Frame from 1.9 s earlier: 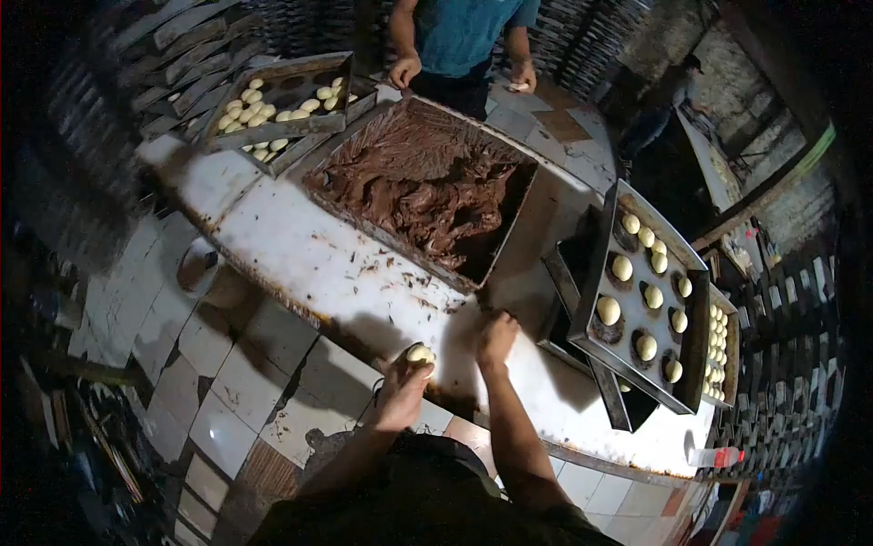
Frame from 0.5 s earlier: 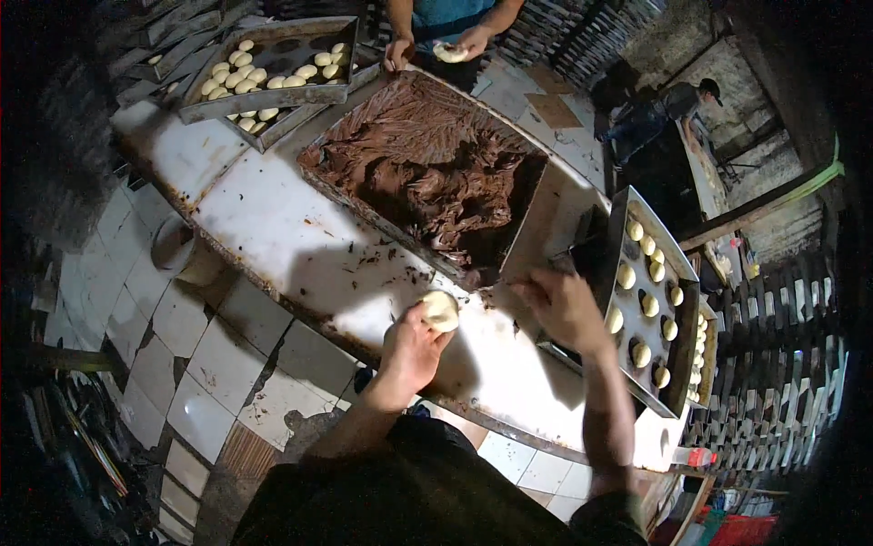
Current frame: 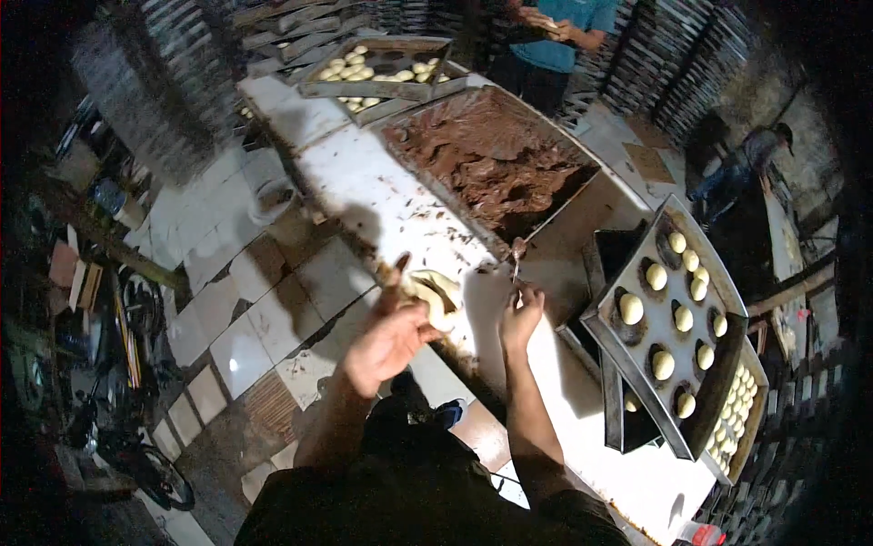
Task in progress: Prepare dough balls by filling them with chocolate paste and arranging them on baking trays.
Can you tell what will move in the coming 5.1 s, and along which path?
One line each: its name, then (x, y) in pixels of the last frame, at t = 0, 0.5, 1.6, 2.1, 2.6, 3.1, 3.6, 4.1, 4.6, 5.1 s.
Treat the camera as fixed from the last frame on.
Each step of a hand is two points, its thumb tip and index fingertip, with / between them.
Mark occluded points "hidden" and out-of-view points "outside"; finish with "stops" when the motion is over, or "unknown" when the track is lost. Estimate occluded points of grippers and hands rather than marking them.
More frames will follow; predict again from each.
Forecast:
square baking tray with nine dark rings: hidden hidden hidden hidden hidden hidden (693, 498) (693, 498) (666, 483) outside
pale dough ball: (432, 296) (497, 417) (650, 475) (749, 468) (671, 241) stops
pale dough ball: (677, 242) (677, 242) (675, 238) (585, 224) (435, 212) (526, 456) (555, 470) (581, 481) (604, 490) (552, 483)
pale dough ball: (690, 259) (690, 259) (690, 259) (695, 263) (478, 215) (570, 441) (670, 476) stops
pale dough ball: (701, 274) (701, 274) (701, 274) (701, 274) (699, 277) (766, 297) (665, 485) (666, 495) stops
left hand: (421, 310)/(419, 266) (497, 412)/(516, 400) (690, 262)/(690, 253) (687, 258)/(692, 250) (440, 223)/(436, 191) (549, 437)/(552, 417) (661, 476)/(666, 466) (646, 468)/(659, 443) (635, 482)/(631, 474) (505, 506)/(507, 495)
right hand: (519, 294)/(519, 285) (504, 430)/(516, 420) (650, 473)/(649, 473) (740, 470)/(746, 463) (670, 241)/(675, 236) (774, 304)/(776, 291) (663, 486)/(671, 482) outside (634, 524)/(635, 522) outside

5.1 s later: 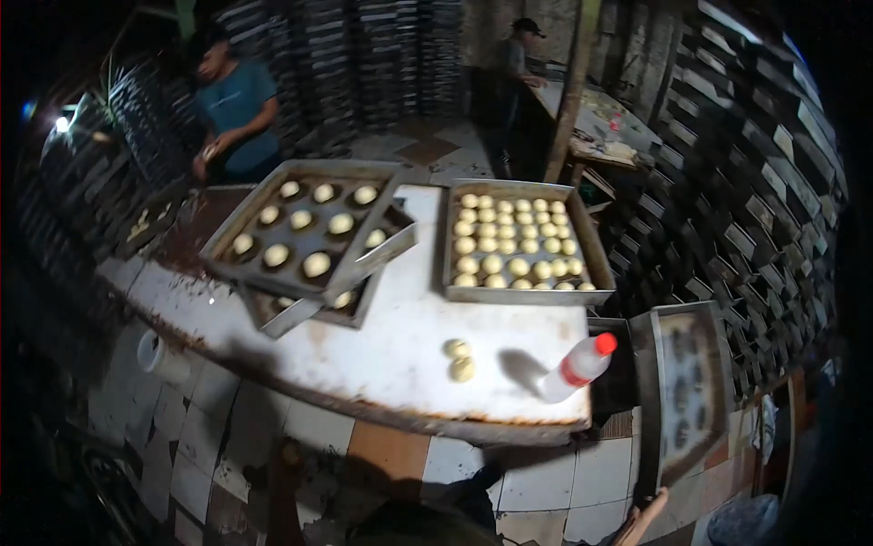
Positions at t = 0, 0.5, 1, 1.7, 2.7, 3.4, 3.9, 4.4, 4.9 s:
square baking tray with nine dark rings: (681, 389) (537, 148) (305, 207) (295, 212) stops
pale dough ball: (301, 414) (288, 433) (255, 333) (206, 329) (157, 279) (343, 371) (412, 369) (256, 318) (253, 250)
pale dough ball: (458, 349) (458, 349) (458, 349) (458, 349) (458, 349) (458, 349) (458, 349) (458, 349) (438, 339)
left hand: (301, 460)/(291, 446) (276, 423)/(278, 418) (256, 339)/(245, 311) (200, 328)/(206, 326) (147, 283)/(152, 275) (342, 377)/(340, 351) (261, 391)/(268, 375) (227, 292)/(229, 268) (232, 293)/(226, 277)
right hand: (660, 487)/(655, 483) (684, 372)/(681, 350) (428, 181)/(426, 189) (218, 290)/(223, 282) (213, 298)/(210, 286) (342, 399)/(352, 398) (400, 366)/(401, 367) (255, 334)/(264, 311) (286, 233)/(313, 211)

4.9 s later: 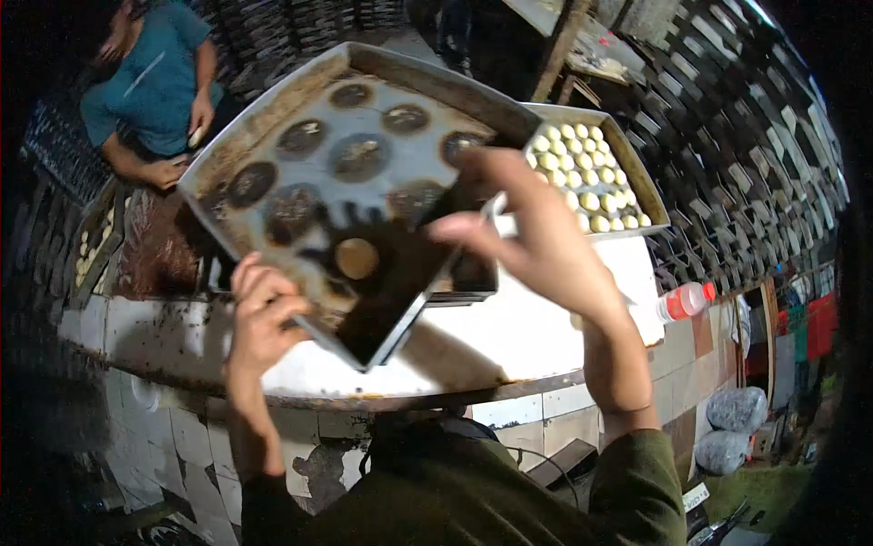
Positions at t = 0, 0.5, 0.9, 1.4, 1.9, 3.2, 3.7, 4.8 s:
metal spoon: hidden hidden hidden (256, 286) (199, 279) (211, 308) stops
pale dough ball: (570, 299) (561, 295) (308, 450) (249, 406) (183, 321) (257, 430) (505, 371) (554, 299)
pale dough ball: (577, 321) (577, 321) (577, 321) (577, 321) (577, 321) (577, 321) (577, 321) (431, 415)
left hand: (317, 328)/(302, 311) (341, 423)/(346, 400) (313, 450)/(314, 436) (256, 415)/(243, 399) (174, 325)/(192, 318) (255, 425)/(254, 410) (513, 376)/(514, 360) (423, 410)/(439, 394)
right hand: (459, 232)/(474, 183) (548, 312)/(558, 304) (335, 453)/(329, 445) (274, 316)/(269, 285) (205, 277)/(211, 271) (263, 427)/(259, 413) (534, 404)/(528, 395) (550, 315)/(539, 284)

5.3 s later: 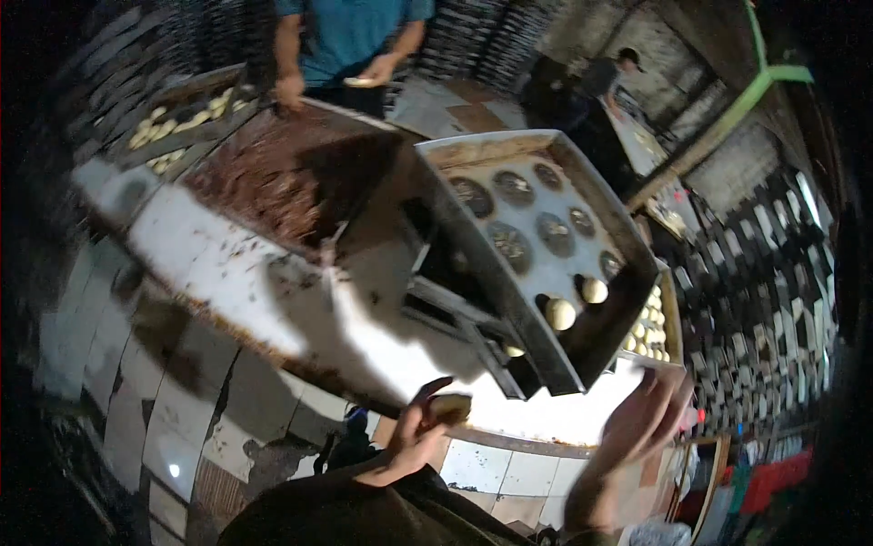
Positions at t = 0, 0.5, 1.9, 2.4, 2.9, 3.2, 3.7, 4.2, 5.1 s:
metal spoon: (329, 273) (362, 262) (341, 286) stops
pale dough ball: (449, 408) (329, 406) (310, 391) (407, 441) (595, 419) (578, 433) (592, 435) (622, 267) (622, 267)
left hand: (453, 417)/(453, 389) (329, 407)/(344, 392) (313, 375)/(321, 366) (402, 430)/(413, 408) (588, 429)/(600, 406) (547, 435)/(550, 415) (521, 442)/(526, 429) (522, 451)/(524, 433) (393, 507)/(390, 488)
right hand: (638, 363)/(633, 351) (381, 277)/(383, 274) (305, 369)/(307, 365) (421, 461)/(420, 445) (597, 423)/(602, 421) (573, 432)/(574, 423) (595, 425)/(596, 417) (636, 252)/(640, 250) (372, 467)/(374, 465)

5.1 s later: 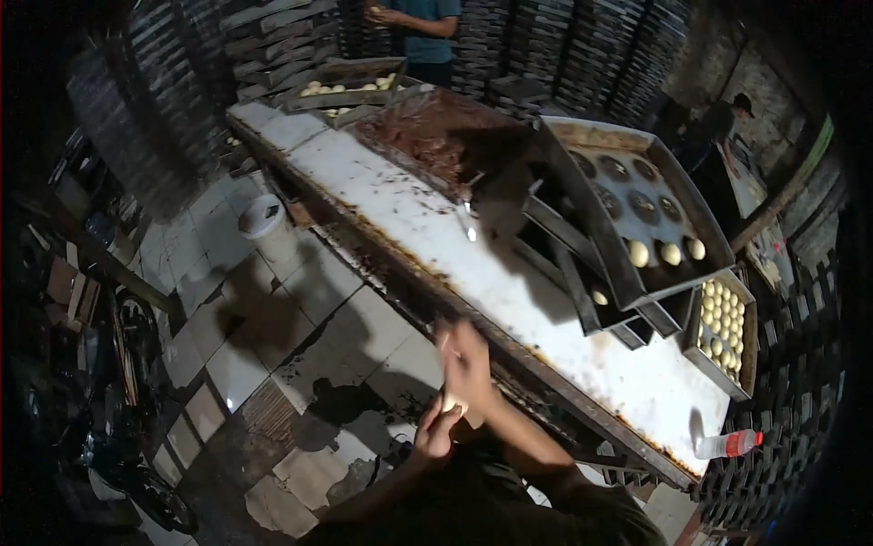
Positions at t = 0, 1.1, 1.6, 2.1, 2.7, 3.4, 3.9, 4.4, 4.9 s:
metal spoon: (468, 218) (430, 164) (466, 214) (462, 216) (462, 216) (462, 216) (462, 216) (462, 216) (451, 182)
pale dough ball: (452, 403) (404, 198) (432, 195) (552, 363) (615, 396) (640, 431) (634, 184) (602, 198) (602, 198)
pale dough ball: hidden hidden hidden hidden (700, 336) (686, 342) (559, 439) (460, 338) (448, 253)
left hand: (441, 410)/(447, 392) (394, 195)/(407, 196) (425, 194)/(440, 195) (545, 361)/(560, 351) (652, 369)/(663, 359) (689, 347)/(693, 340) (564, 447)/(566, 429) (463, 360)/(465, 346) (449, 265)/(445, 251)
right hand: (444, 339)/(446, 342) (449, 171)/(450, 171) (470, 243)/(477, 230) (543, 380)/(555, 369) (610, 404)/(617, 398) (630, 434)/(635, 422) (622, 184)/(621, 177) (451, 278)/(450, 279) (453, 199)/(453, 192)

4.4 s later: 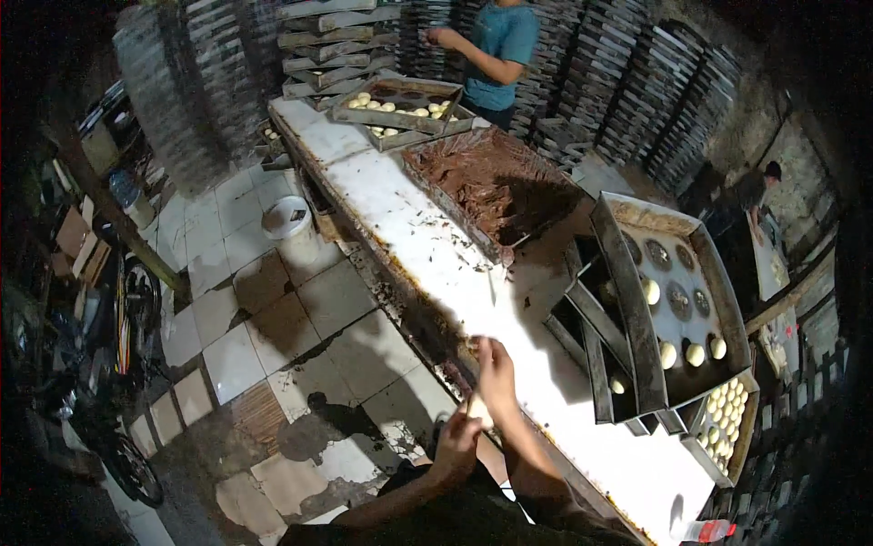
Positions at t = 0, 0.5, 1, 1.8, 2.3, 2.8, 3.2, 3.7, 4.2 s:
metal spoon: (499, 273) (498, 241) (478, 248) (507, 274) stops
pale dough ball: (479, 408) (482, 319) (460, 252) (485, 368) (633, 471) (630, 503) (622, 500) (679, 301) (679, 301)
left hand: (477, 429)/(483, 417) (481, 333)/(479, 315) (448, 242)/(462, 244) (489, 358)/(500, 349) (631, 476)/(640, 464) (574, 454)/(587, 445) (562, 451)/(575, 446) (576, 464)/(587, 454) (573, 482)/(583, 464)
right hand: (482, 348)/(480, 348) (496, 260)/(497, 251) (486, 269)/(481, 251) (485, 381)/(495, 369) (613, 498)/(625, 492) (631, 493)/(631, 491) (621, 498)/(624, 492) (685, 297)/(695, 296) (704, 435)/(708, 433)

